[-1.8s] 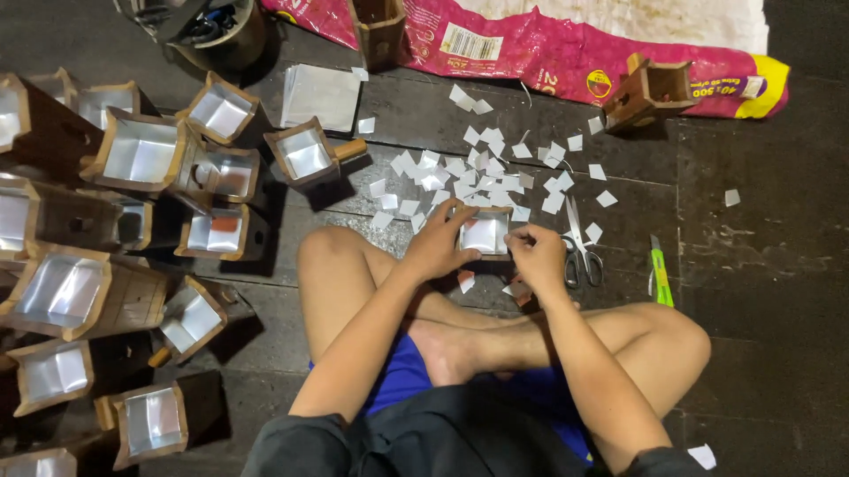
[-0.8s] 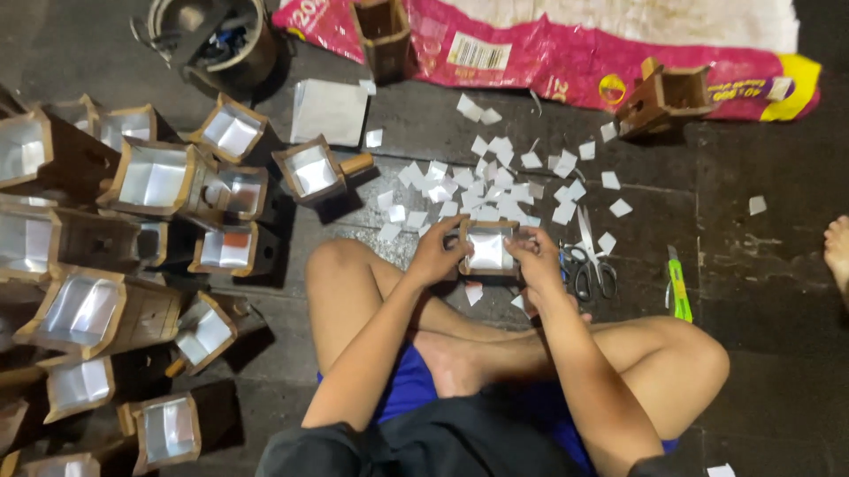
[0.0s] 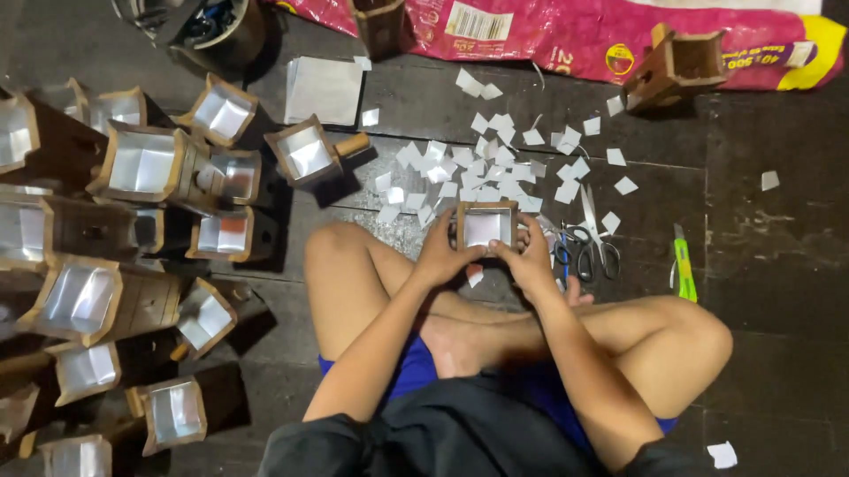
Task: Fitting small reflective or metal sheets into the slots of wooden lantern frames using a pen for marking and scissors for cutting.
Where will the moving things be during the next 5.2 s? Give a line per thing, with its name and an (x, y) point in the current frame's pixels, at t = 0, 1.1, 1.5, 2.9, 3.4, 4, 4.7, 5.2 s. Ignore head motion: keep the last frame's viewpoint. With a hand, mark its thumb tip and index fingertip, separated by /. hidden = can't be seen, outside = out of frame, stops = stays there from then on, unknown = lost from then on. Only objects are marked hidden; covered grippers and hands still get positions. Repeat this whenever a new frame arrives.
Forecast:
wooden lantern frame: (487, 231) (485, 238) (486, 234) (516, 250) (552, 242) (572, 273) (597, 354) (576, 409)
folded reflective metal sheet: (487, 228) (484, 235) (484, 233) (520, 197) (556, 239) hidden hidden (649, 429)
left hand: (487, 248)/(451, 209) (473, 229)/(455, 210) (472, 226)/(457, 207) (476, 189)/(479, 195) (526, 256)/(503, 186) (485, 430)/(458, 354) (557, 429)/(504, 306) (530, 462)/(537, 377)
right hand: (493, 243)/(519, 216) (491, 201)/(502, 206) (480, 206)/(489, 210) (571, 218)/(570, 207) (596, 270)/(604, 210) (599, 263)/(630, 228) (623, 345)/(587, 277) (600, 350)/(594, 328)

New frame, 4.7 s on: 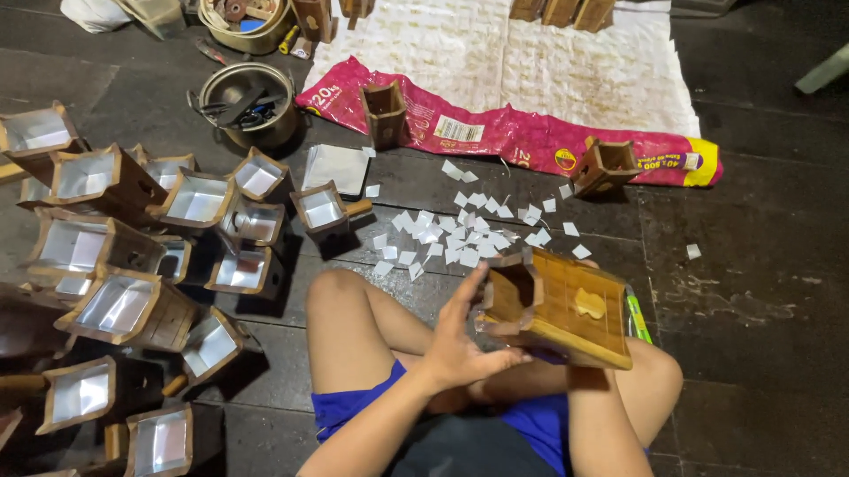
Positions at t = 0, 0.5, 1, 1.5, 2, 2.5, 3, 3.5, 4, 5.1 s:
wooden lantern frame: (557, 309) (544, 341) (533, 342) (505, 322) (467, 294) (454, 282) (445, 280) (456, 281) (461, 284) (468, 280)
folded reflective metal sheet: hidden (597, 348) (563, 310) (507, 283) (446, 255) (441, 252) (429, 252) (444, 254) (449, 259) (460, 257)
blue pen: (540, 273) (540, 273) (540, 273) (540, 273) (531, 286) (522, 298) (528, 283) (554, 268) (570, 273) (541, 240)
left hand: (533, 364)/(486, 265) (512, 364)/(513, 309) (515, 356)/(526, 266) (500, 354)/(473, 274) (471, 319)/(429, 263) (465, 315)/(416, 254) (466, 310)/(411, 254) (478, 318)/(428, 261) stops
right hand: (577, 309)/(546, 265) (558, 305)/(552, 290) (526, 295)/(514, 255) (570, 262)/(575, 261) (538, 326)/(539, 298) (552, 325)/(551, 308) (556, 316)/(555, 303) (555, 298)/(557, 290) (554, 292)/(557, 287) (501, 273)/(509, 267)

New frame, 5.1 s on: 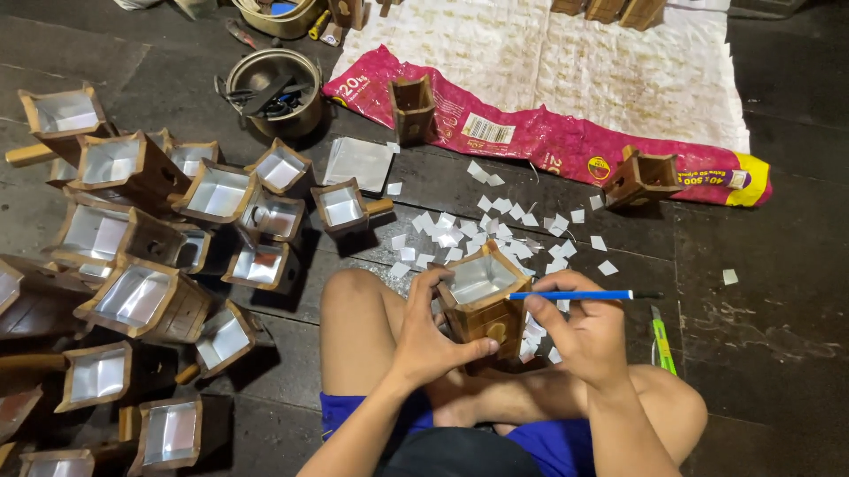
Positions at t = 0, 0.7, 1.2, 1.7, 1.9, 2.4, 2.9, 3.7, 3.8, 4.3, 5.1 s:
folded reflective metal sheet: (480, 277) (482, 281) (484, 283) (488, 286) (492, 283) (496, 297) (490, 296) stops
blue pen: (584, 295) (555, 288) (571, 266) (555, 258) (585, 252) (575, 289) (550, 277) stops
left hand: (499, 347)/(452, 275) (503, 353)/(459, 277) (500, 348)/(459, 274) (501, 356)/(465, 276) (501, 351)/(465, 275) (485, 337)/(479, 282) (472, 322)/(480, 276) (468, 280)/(463, 274) (468, 279)/(463, 275) (471, 276)/(460, 274) (474, 270)/(466, 276)
right hand: (524, 302)/(533, 295) (497, 293)/(507, 301) (524, 283)/(531, 290) (516, 291)/(522, 296) (539, 280)/(543, 284) (546, 301)/(550, 305) (518, 284)/(512, 285) (517, 287)/(523, 287) (518, 286)/(522, 289) (518, 282)/(520, 285) (523, 284)/(533, 278)

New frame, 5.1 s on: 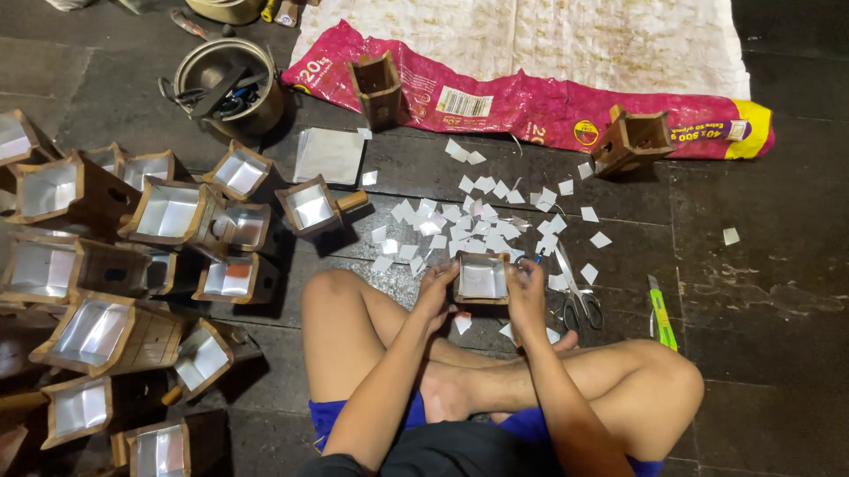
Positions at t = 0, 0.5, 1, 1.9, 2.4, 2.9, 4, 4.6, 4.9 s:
folded reflective metal sheet: (482, 278) (479, 281) (478, 279) (521, 262) (456, 253) (436, 250) (441, 244) (446, 246) (453, 244)
large black-handled scissors: (573, 291) (573, 291) (573, 291) (573, 291) (573, 291) (573, 291) (576, 285) (583, 262) (595, 265)
left hand: (458, 260)/(453, 265) (458, 265)/(454, 262) (455, 264)/(452, 261) (479, 274)/(456, 241) (465, 275)/(435, 229) (443, 265)/(412, 226) (453, 269)/(416, 221) (458, 268)/(432, 217) (471, 275)/(438, 219)
right hand: (511, 269)/(523, 261) (486, 309)/(490, 303) (486, 302)/(489, 306) (538, 282)/(543, 285) (554, 262)/(559, 257) (534, 299)/(533, 273) (581, 305)/(595, 290) (570, 276)/(605, 267) (573, 293)/(620, 263)

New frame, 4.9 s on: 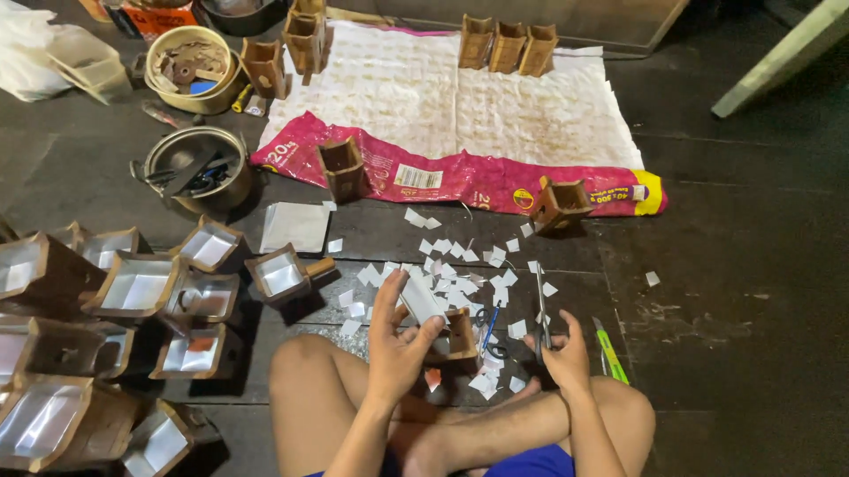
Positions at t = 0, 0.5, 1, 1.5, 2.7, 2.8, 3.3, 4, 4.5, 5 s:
folded reflective metal sheet: (421, 298) (433, 305) (446, 310) (448, 311) (451, 313) (452, 313) (452, 312) (457, 314) (465, 315) (466, 316)
large black-handled scissors: (543, 315) (508, 355) (439, 411) (436, 415) (352, 438) (357, 436) (333, 453) outside outside hidden
left hand: (439, 325)/(406, 277) (448, 330)/(420, 280) (464, 343)/(440, 286) (465, 343)/(443, 288) (466, 343)/(445, 286) (465, 343)/(445, 286) (469, 346)/(449, 287) (472, 346)/(456, 287) (479, 349)/(463, 289) (482, 349)/(464, 290)
right hand: (528, 343)/(563, 313) (526, 394)/(552, 331) (487, 447)/(477, 363) (488, 434)/(479, 360) (485, 422)/(482, 363) (483, 422)/(482, 363) (480, 416)/(483, 364) (487, 412)/(492, 359) stops

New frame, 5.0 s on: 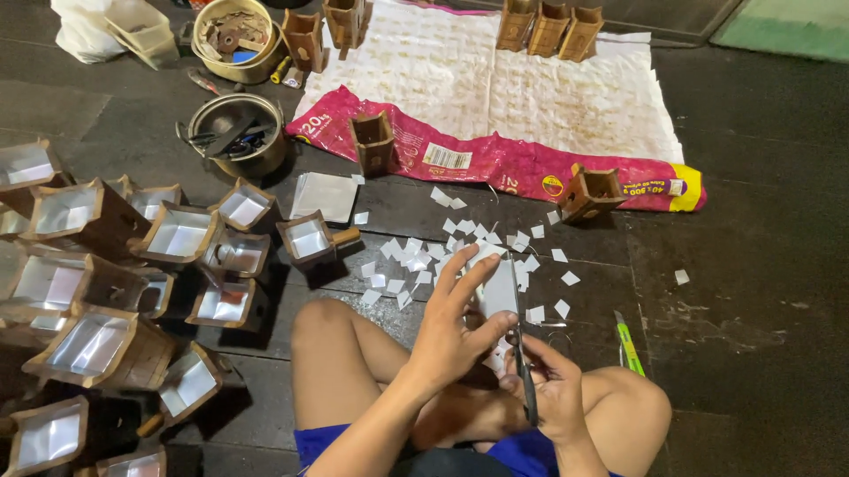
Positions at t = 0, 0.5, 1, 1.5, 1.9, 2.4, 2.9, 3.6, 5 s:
folded reflective metal sheet: (496, 288) (496, 290) (496, 293) (500, 302) (499, 304) (498, 309) (488, 313) (494, 317) (446, 310)
large black-handled scissors: (520, 344) (524, 348) (519, 350) (545, 332) (527, 345) (529, 344) (531, 352) (529, 347) (536, 329)
left hand: (509, 322)/(496, 262) (509, 323)/(495, 261) (509, 324)/(493, 260) (511, 335)/(504, 271) (509, 336)/(501, 271) (509, 343)/(503, 278) (499, 343)/(500, 281) (506, 351)/(505, 287) (392, 270)/(447, 308)
right hand: (508, 387)/(521, 340) (510, 386)/(525, 342) (508, 390)/(517, 346) (524, 370)/(531, 330) (520, 391)/(524, 342) (523, 386)/(529, 341) (517, 386)/(530, 342) (516, 393)/(526, 347) (548, 348)/(550, 351)

